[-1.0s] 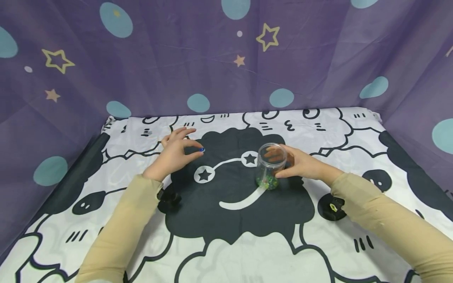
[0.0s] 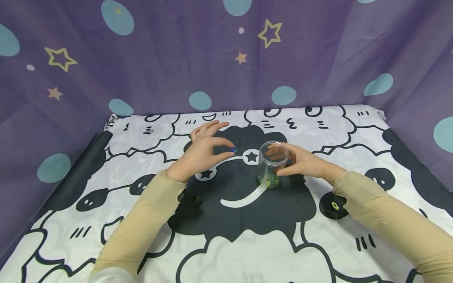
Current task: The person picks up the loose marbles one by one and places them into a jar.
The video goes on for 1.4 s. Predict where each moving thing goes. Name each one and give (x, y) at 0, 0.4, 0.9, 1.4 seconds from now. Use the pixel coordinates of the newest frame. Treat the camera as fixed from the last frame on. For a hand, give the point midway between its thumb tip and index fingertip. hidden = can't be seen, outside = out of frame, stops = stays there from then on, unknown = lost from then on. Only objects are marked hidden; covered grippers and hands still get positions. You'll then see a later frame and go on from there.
blue marble: (234, 149) (255, 144) (268, 145) hidden
left hand: (228, 153) (250, 147) (263, 148) (259, 150)

